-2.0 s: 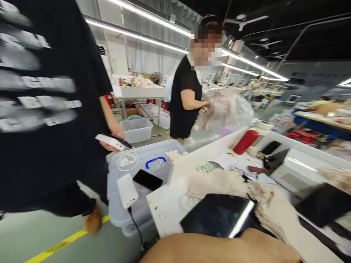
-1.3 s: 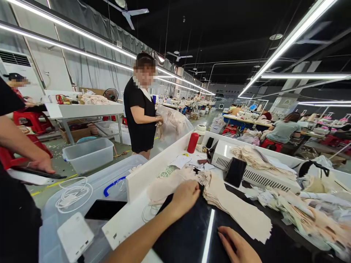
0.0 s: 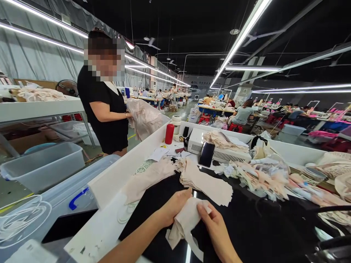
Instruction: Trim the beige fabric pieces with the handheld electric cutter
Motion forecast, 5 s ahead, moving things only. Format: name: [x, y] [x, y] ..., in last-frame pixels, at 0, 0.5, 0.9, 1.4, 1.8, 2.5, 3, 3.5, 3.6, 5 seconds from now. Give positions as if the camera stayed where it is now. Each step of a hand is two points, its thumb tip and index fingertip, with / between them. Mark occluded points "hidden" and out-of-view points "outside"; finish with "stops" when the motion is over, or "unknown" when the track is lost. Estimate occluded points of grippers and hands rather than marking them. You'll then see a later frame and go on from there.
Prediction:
beige fabric piece: [186, 221] [191, 215] [184, 218] [183, 218] [183, 215] [188, 218] [186, 221] [184, 218] [184, 217] [177, 217]
left hand: [196, 191]/[191, 202] [195, 196]/[191, 204] [194, 194]/[189, 204] [190, 191]/[187, 201] [189, 189]/[188, 199] outside/[187, 249] [185, 252]/[178, 249] [176, 232]/[178, 233] [181, 238]/[184, 230] [155, 215]/[161, 215]
right hand: [198, 204]/[192, 204] [201, 200]/[195, 210] [184, 225]/[184, 226] [182, 239]/[191, 243] [187, 230]/[190, 229] [222, 213]/[206, 200] [212, 213]/[199, 209] [211, 214]/[200, 212] stops

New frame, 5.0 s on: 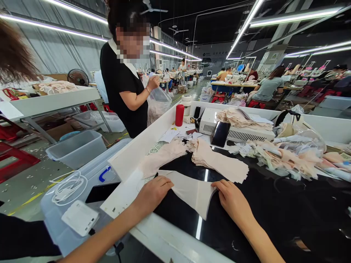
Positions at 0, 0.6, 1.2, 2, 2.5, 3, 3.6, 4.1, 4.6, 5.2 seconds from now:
beige fabric piece: [189, 190] [190, 188] [188, 186] [188, 198] [188, 196] [187, 195] [186, 195] [189, 191] stops
black handheld electric cutter: outside outside outside outside outside outside outside outside outside [287, 217]
left hand: [169, 188]/[174, 188] [174, 189]/[178, 193] [161, 182]/[170, 186] [161, 197]/[165, 197] [163, 196]/[165, 187] [164, 193]/[164, 189] [154, 186]/[164, 190] [199, 222]/[206, 220] [203, 229]/[208, 221] [214, 229]/[209, 227]

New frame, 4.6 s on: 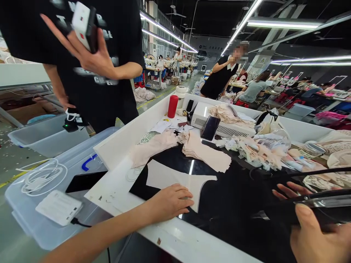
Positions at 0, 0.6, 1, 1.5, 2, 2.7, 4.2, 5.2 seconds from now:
black handheld electric cutter: [324, 208] [273, 201] [261, 197] [258, 199] [258, 200] [257, 201] [258, 199] [256, 198]
left hand: [190, 212]/[194, 205] [199, 212]/[195, 211] [199, 208]/[198, 209] [201, 206]/[200, 206] [200, 203]/[199, 202] [194, 204]/[199, 209] stops
right hand: [288, 195]/[320, 184] [245, 197]/[253, 184] [235, 197]/[241, 180] [232, 198]/[240, 182] [231, 198]/[239, 182] [232, 199]/[239, 183] [232, 197]/[239, 183] [230, 196]/[237, 183]

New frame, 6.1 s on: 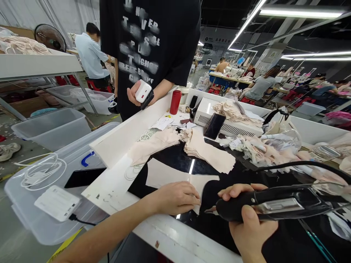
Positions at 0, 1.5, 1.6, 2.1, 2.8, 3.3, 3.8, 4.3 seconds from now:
beige fabric piece: [178, 177] [172, 188] stops
black handheld electric cutter: [270, 204] [296, 198] [296, 198] [297, 200] [294, 206] [293, 204] [296, 204] [294, 201]
left hand: [196, 207]/[200, 207] [216, 217]/[215, 209] [217, 217]/[215, 209] [215, 216]/[215, 209] [215, 216]/[216, 209] [213, 216]/[217, 209] [206, 207]/[207, 206] [207, 208]/[209, 205]
right hand: [242, 199]/[249, 187] [268, 190]/[280, 185] [268, 190]/[278, 184] [268, 191]/[278, 185] [267, 197]/[278, 190] [266, 195]/[275, 189] [265, 196]/[276, 191] [262, 190]/[275, 187]

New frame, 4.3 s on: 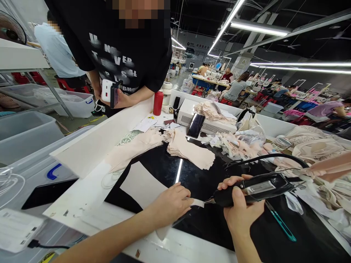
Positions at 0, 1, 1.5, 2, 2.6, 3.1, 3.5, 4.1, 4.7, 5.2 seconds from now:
beige fabric piece: [154, 191] [154, 192] [154, 192] [153, 191] [154, 191] [154, 192] [154, 192] [154, 192] [160, 185] [163, 185]
black handheld electric cutter: [255, 188] [255, 189] [248, 186] [244, 185] [251, 189] [247, 190] [255, 196] [255, 195] [261, 208] [262, 212]
left hand: [189, 206]/[191, 203] [186, 203]/[191, 207] [186, 204]/[191, 207] [187, 205]/[193, 206] [186, 204]/[192, 207] [187, 204]/[192, 207] [186, 204]/[191, 208] [187, 203]/[193, 204] [171, 196]/[185, 193] [185, 202]/[192, 204]
right hand: [231, 183]/[242, 178] [233, 184]/[243, 179] [229, 181]/[238, 175] [225, 180]/[233, 175] [231, 184]/[240, 177] [227, 186]/[234, 180] [233, 191]/[243, 183] [231, 189]/[239, 183] [235, 198]/[247, 194] [234, 202]/[247, 198]

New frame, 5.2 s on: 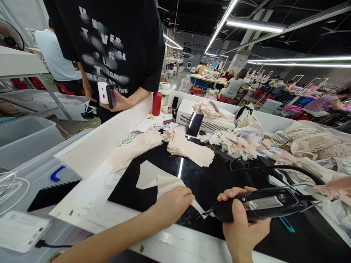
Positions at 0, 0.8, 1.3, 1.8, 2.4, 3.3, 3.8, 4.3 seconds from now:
black handheld electric cutter: [259, 204] [259, 211] [248, 191] [240, 186] [243, 187] [244, 186] [239, 184] [233, 178]
left hand: [186, 199]/[193, 201] [190, 233]/[194, 210] [191, 234]/[194, 210] [190, 233]/[194, 210] [188, 231]/[193, 209] stops
right hand: [232, 195]/[245, 191] [230, 201]/[242, 196] [225, 184]/[239, 179] [218, 181]/[229, 176] [220, 182]/[230, 177] [221, 181]/[231, 175] [218, 179]/[228, 174] [213, 176]/[222, 172]

